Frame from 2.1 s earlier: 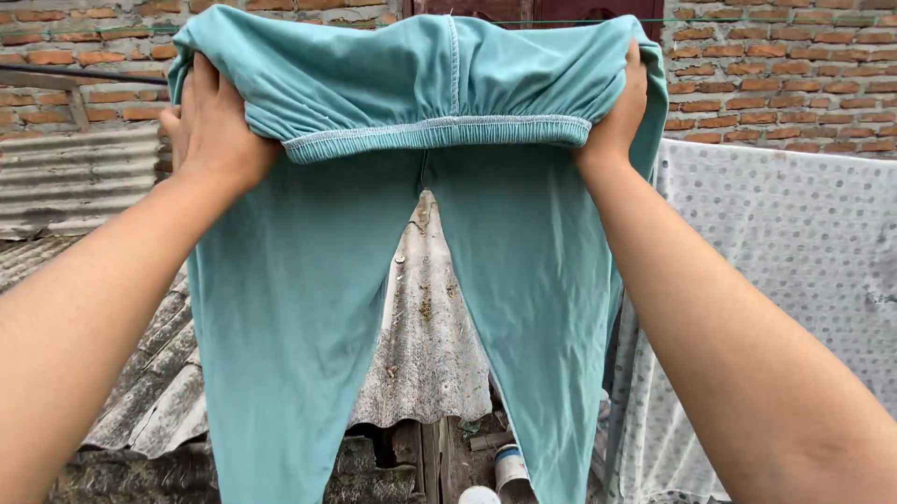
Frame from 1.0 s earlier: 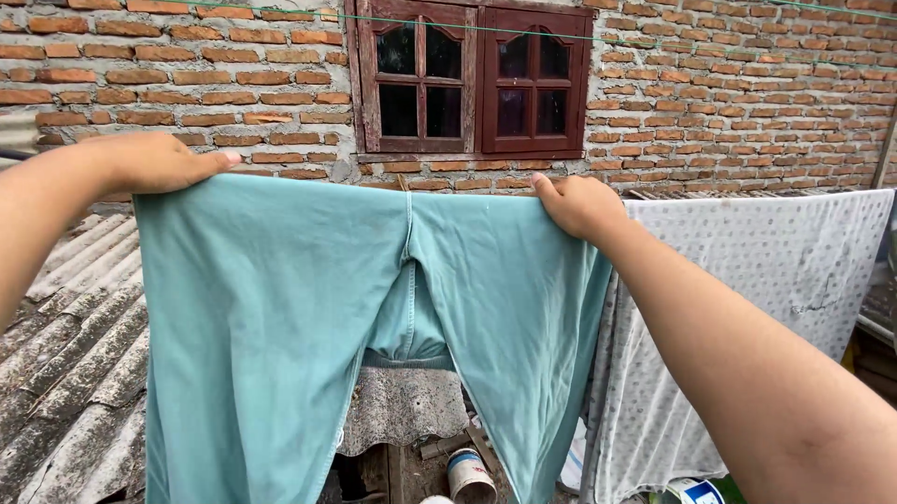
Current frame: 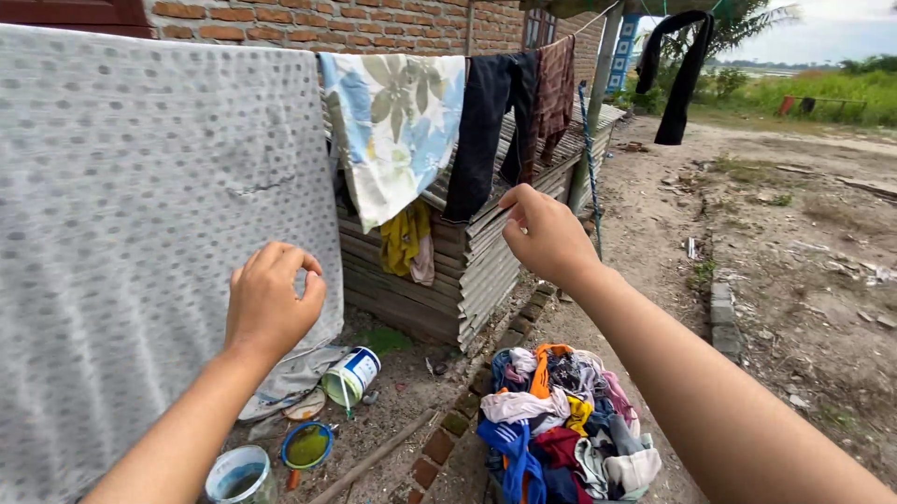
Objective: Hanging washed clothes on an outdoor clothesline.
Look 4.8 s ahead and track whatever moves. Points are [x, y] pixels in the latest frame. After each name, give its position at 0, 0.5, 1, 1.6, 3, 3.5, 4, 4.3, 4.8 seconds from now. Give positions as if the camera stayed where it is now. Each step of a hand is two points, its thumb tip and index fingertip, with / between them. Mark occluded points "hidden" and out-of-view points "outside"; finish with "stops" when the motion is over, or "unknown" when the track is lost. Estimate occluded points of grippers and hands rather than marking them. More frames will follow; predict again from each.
black and white batik shirt: [568, 372] [568, 372] [568, 372] [571, 380] [586, 399] [566, 352] [558, 295] [563, 302] [436, 377]
left hand: [311, 276]/[310, 274] [479, 349]/[473, 354] [549, 432]/[543, 432] [563, 425]/[553, 414] [559, 425]/[569, 413] [556, 334]/[559, 336] [439, 252]/[447, 234] [523, 291]/[509, 293] [326, 352]/[312, 335]
right hand: [508, 225]/[507, 203] [603, 329]/[602, 328] [608, 442]/[617, 438] [590, 436]/[599, 447] [609, 431]/[598, 439] [579, 374]/[571, 369] [599, 315]/[602, 326] [533, 223]/[527, 234] [397, 256]/[358, 246]

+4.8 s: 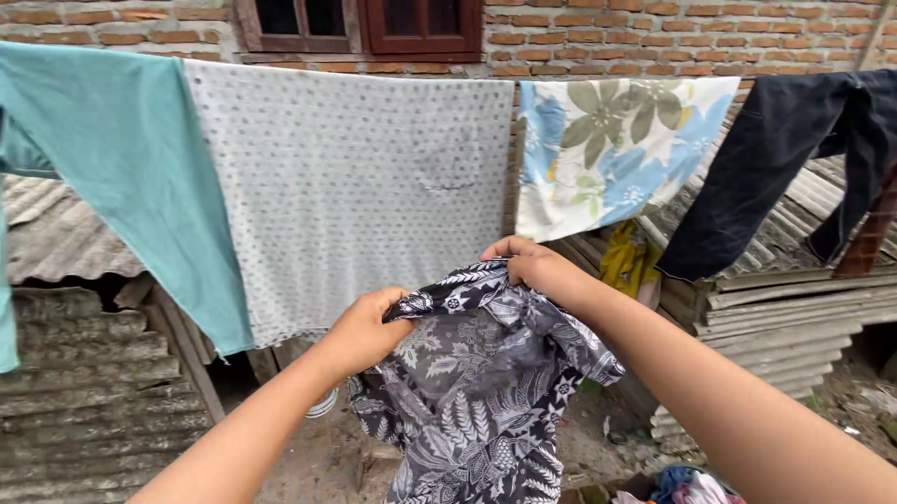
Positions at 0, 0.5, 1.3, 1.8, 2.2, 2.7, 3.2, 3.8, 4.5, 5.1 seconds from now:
black and white batik shirt: [469, 392] [130, 392] outside outside outside outside outside outside outside outside
left hand: [416, 323]/[420, 307] outside outside outside outside outside outside outside outside outside
right hand: [507, 276]/[486, 256] [291, 252]/[276, 222] outside outside outside outside outside outside [82, 11]/[111, 25] outside/[43, 23]

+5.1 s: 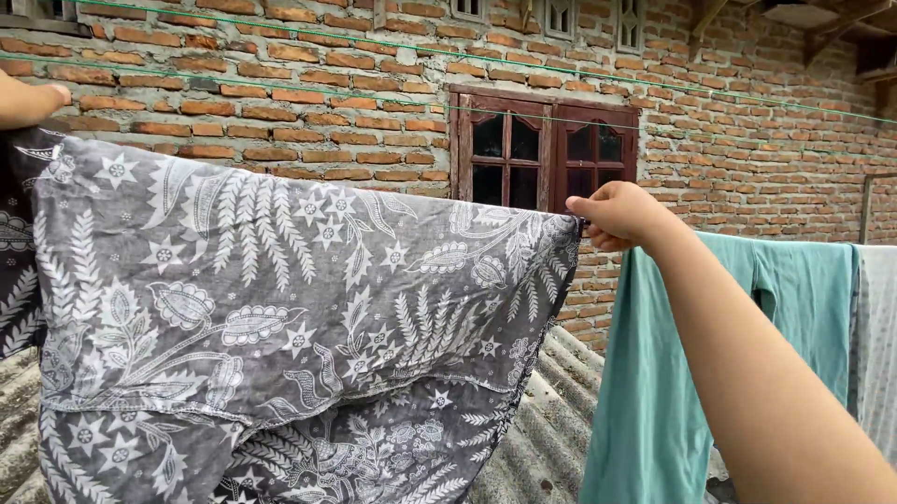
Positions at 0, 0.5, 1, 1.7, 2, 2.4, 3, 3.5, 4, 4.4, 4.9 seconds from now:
black and white batik shirt: [287, 315] [336, 329] [373, 318] hidden hidden hidden hidden hidden hidden hidden hidden
left hand: [136, 159]/[102, 133] [106, 119]/[95, 132] [352, 135]/[345, 128] [860, 371]/[838, 384] outside outside outside outside outside outside outside
right hand: [575, 207]/[589, 226] [603, 198]/[618, 203] [598, 197]/[604, 191] outside outside outside outside outside outside outside outside

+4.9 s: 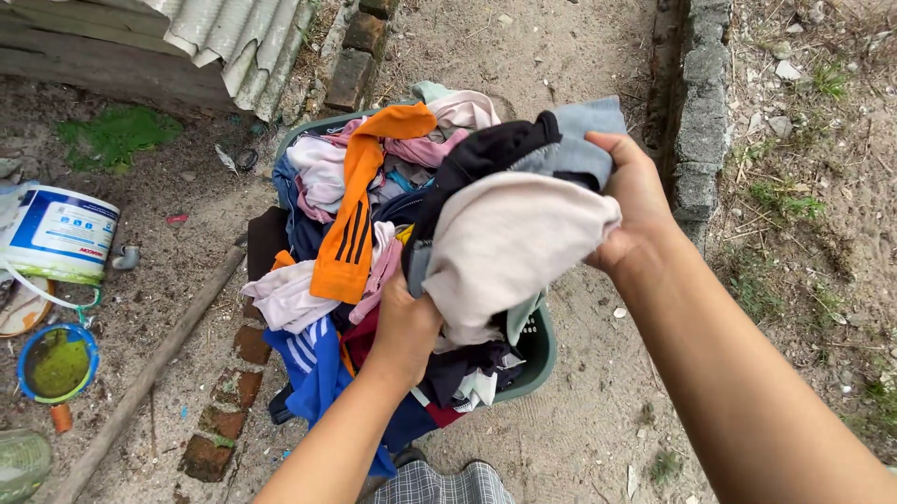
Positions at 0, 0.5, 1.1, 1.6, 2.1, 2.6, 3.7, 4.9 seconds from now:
dark polo shirt with grey collar: [519, 154] [382, 224] [559, 259] [411, 193] [383, 126] [384, 172] [266, 208] hidden
pale pink garment: [505, 245] [347, 272] [365, 354] [365, 354] [365, 354] [365, 354] [365, 354] hidden
mint green garment: [524, 315] [465, 230] [671, 328] [508, 339] [508, 339] [508, 339] [508, 339] hidden
left hand: [462, 283]/[471, 265] [305, 266]/[319, 275] [542, 342]/[516, 274] [279, 22]/[316, 28] [229, 93]/[254, 17] [278, 43]/[321, 52] outside unknown
right hand: [591, 128]/[546, 141] [507, 297]/[506, 276] [684, 220]/[647, 211] [530, 298]/[508, 237] outside [403, 181]/[407, 138] outside unknown

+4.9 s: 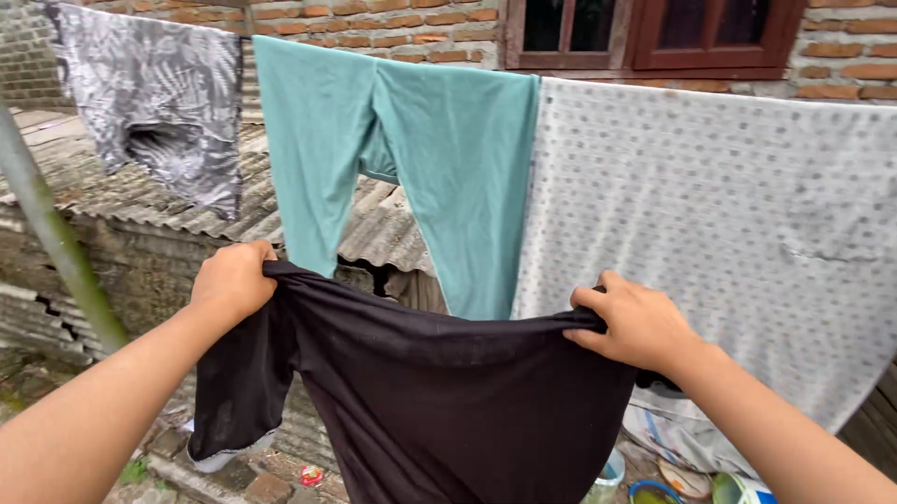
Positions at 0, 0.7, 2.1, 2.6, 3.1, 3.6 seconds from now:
dark polo shirt with grey collar: [442, 399] [268, 327] [101, 144] [83, 55] outside [138, 44]
left hand: [268, 284]/[269, 269] [31, 266]/[51, 304] outside outside outside outside
right hand: [572, 335]/[580, 303] [381, 220]/[382, 223] [89, 76]/[115, 62] [84, 37]/[107, 15] outside outside

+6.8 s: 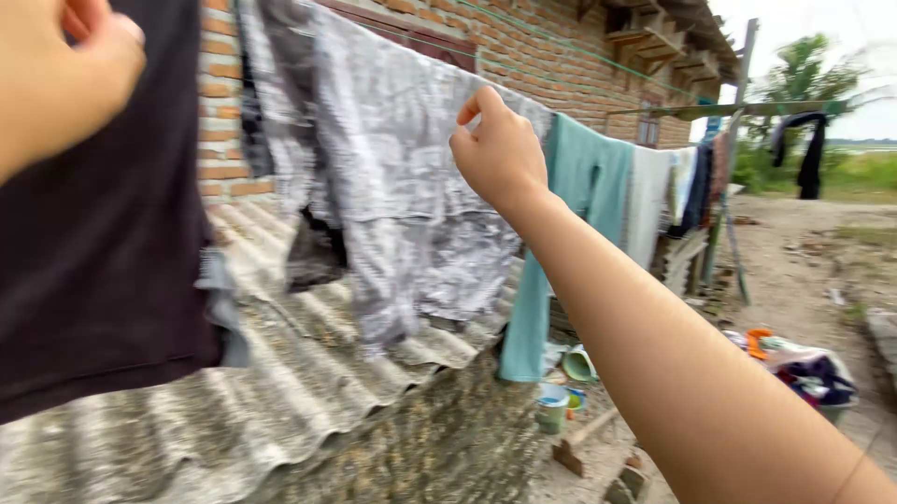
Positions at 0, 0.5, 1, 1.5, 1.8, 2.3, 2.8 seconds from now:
pale pink garment: [792, 353] [792, 353] [792, 353] [792, 353] [792, 353] [792, 353] [775, 383]
right hand: [466, 130]/[471, 117] [754, 193]/[753, 192] [794, 284]/[795, 287] [854, 331]/[853, 336] [856, 318]/[854, 322] [819, 338]/[818, 342] [800, 387]/[793, 381]

